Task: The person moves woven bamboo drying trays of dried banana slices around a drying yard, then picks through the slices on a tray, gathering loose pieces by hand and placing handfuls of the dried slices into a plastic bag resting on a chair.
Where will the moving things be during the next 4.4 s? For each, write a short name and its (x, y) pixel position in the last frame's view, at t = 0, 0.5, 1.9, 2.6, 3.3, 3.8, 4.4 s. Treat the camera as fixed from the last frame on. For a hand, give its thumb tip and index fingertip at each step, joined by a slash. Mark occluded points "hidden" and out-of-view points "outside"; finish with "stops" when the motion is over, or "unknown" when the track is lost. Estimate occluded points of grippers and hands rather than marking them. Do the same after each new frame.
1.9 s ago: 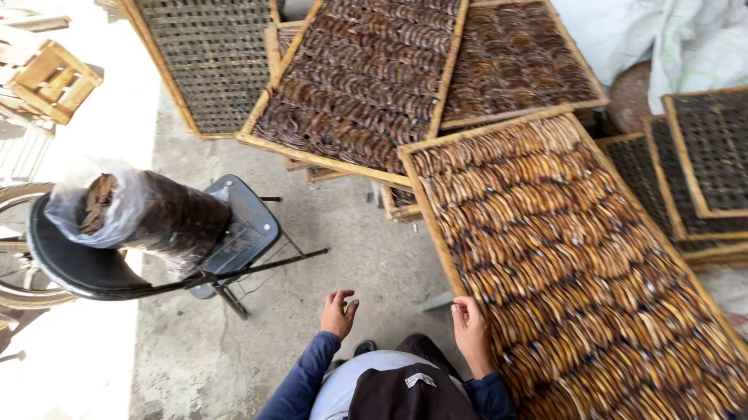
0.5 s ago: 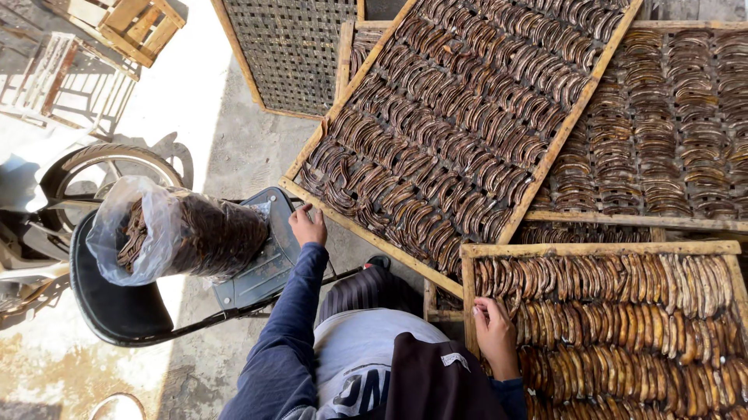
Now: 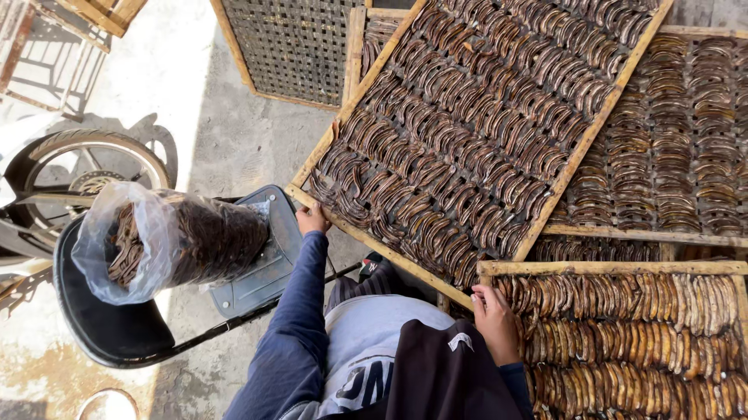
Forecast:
bamboo tray of dark dried banana slices: (470, 131) (446, 123) (430, 85) stops
handful of dark dried banana slices: hidden hidden hidden hidden (335, 174) (325, 187) (317, 218)
left hand: (319, 191)/(306, 195) (285, 156)/(276, 160) (291, 266)/(285, 257) (321, 180)/(304, 166) (335, 177)/(326, 170) (319, 174)/(317, 168) (306, 197)/(311, 203)
right hand: (475, 297)/(477, 290) (473, 296)/(475, 289) (300, 152)/(276, 147) (346, 154)/(333, 150) (344, 161)/(337, 154) (366, 172)/(358, 166) (345, 201)/(356, 185)

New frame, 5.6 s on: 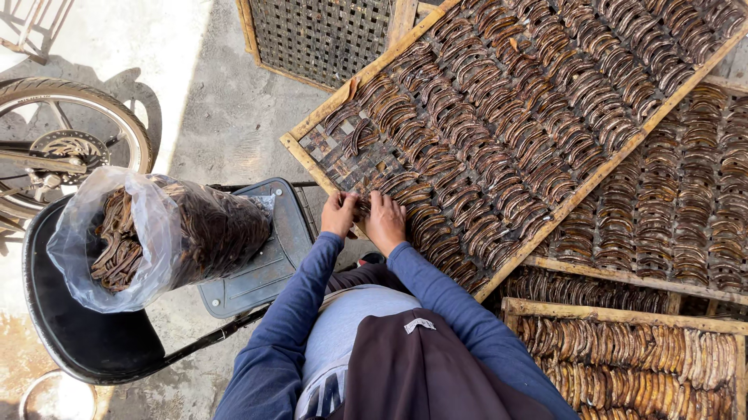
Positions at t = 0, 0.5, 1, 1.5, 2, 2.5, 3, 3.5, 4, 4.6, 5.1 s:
handful of dark dried banana slices: (356, 208) (380, 199) (355, 212) (352, 213) (357, 221) (362, 233) (362, 239) (368, 240) (376, 214) (338, 248) (337, 243)
left hand: (354, 193)/(354, 200) (366, 180)/(387, 185) (329, 184)/(351, 190) (327, 190)/(343, 192) (336, 196)/(354, 199) (343, 210)/(360, 213) (345, 218)/(360, 222) (352, 217)/(368, 221) (360, 202)/(386, 198) (310, 234)/(337, 228) (309, 227)/(337, 225)
right hand: (372, 214)/(374, 194) (384, 195)/(397, 178) (403, 174)/(399, 155) (413, 207)/(409, 195) (432, 243)/(425, 233) (450, 276)/(448, 264) (476, 293)/(463, 285) (469, 281)/(468, 270) (368, 224)/(389, 194) (330, 149)/(320, 116) (355, 166)/(349, 140)

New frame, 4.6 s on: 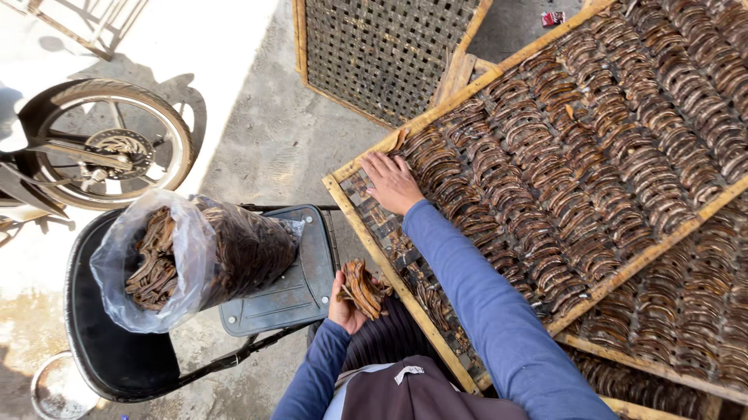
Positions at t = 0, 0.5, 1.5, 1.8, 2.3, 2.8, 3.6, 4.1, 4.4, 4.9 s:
handful of dark dried banana slices: (362, 289) (363, 285) (391, 254) (379, 273) (357, 285) (370, 275) (381, 275) (382, 281) stops
left hand: (337, 271)/(364, 269) (338, 265)/(365, 265) (365, 238)/(403, 239) (353, 251)/(386, 246) (332, 268)/(363, 263) (348, 252)/(380, 252) (358, 252)/(388, 252) (360, 257)/(390, 258) (359, 259)/(390, 260) (356, 265)/(386, 267)
right hand: (369, 190)/(365, 157) (392, 210)/(389, 184) (383, 286)/(384, 262) (415, 187)/(415, 169) (414, 178)/(421, 148) (448, 209)/(448, 184) (487, 268)/(485, 241) (507, 304)/(503, 267) (523, 326)/(510, 282) (538, 337)/(525, 305)

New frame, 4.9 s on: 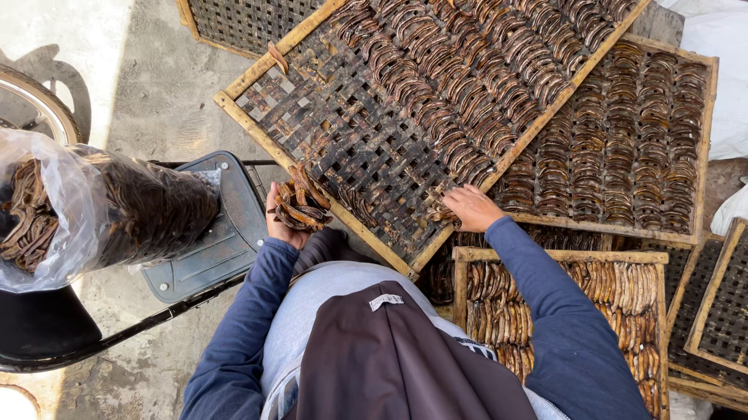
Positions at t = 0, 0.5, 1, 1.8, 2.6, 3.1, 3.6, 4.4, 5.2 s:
handful of dark dried banana slices: (300, 202) (301, 204) (307, 199) (415, 221) outside outside outside outside outside
left hand: (271, 186)/(304, 184) (271, 184)/(303, 182) (279, 179)/(308, 179) (368, 198)/(391, 213) outside outside outside outside outside
right hand: (461, 226)/(445, 200) (469, 232)/(455, 212) (458, 217)/(455, 206) (383, 246)/(393, 234) outside outside outside outside outside

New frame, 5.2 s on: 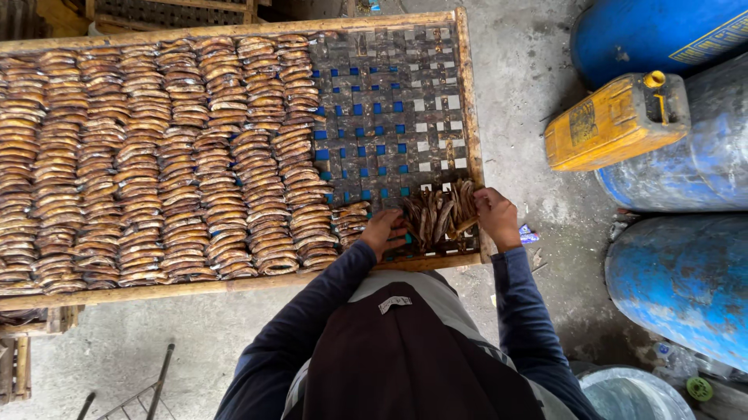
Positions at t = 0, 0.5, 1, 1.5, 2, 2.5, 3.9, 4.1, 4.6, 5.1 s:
dark dried banana slice: hidden hidden (360, 177) (354, 201) (356, 202) hidden hidden hidden hidden hidden
dark dried banana slice: hidden hidden hidden hidden hidden (358, 196) (349, 204) (342, 186) stops
left hand: (398, 208)/(399, 207) (400, 209)/(399, 207) (353, 184)/(356, 171) (336, 201)/(335, 196) (338, 197)/(336, 191) (353, 196)/(356, 188) (351, 207)/(349, 197) (331, 182)/(326, 174) (333, 179)/(335, 171) (366, 209)/(366, 203)
right hand: (477, 197)/(476, 189) (445, 215)/(452, 208) (371, 178)/(377, 174) (366, 195)/(367, 193) (399, 223)/(393, 220) (366, 199)/(364, 194) (365, 198)/(356, 192) (346, 177)/(344, 169) (366, 173)/(365, 170) (411, 215)/(413, 199)

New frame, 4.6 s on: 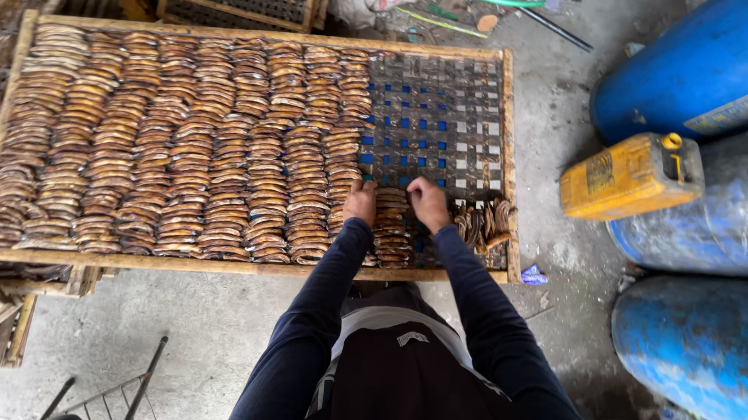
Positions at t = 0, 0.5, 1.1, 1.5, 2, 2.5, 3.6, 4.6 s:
left hand: (372, 186)/(375, 179) (400, 219)/(401, 213) (388, 189)/(388, 185) (370, 181)/(369, 179) (376, 198)/(374, 193) (425, 217)/(427, 210) (395, 186)/(397, 181) (363, 178)/(361, 173)
right hand: (407, 183)/(407, 180) (441, 231)/(445, 216) (403, 182)/(403, 177) (392, 183)/(394, 179) (446, 229)/(444, 217) (452, 230)/(455, 220) (401, 168)/(398, 163) (407, 199)/(413, 187)

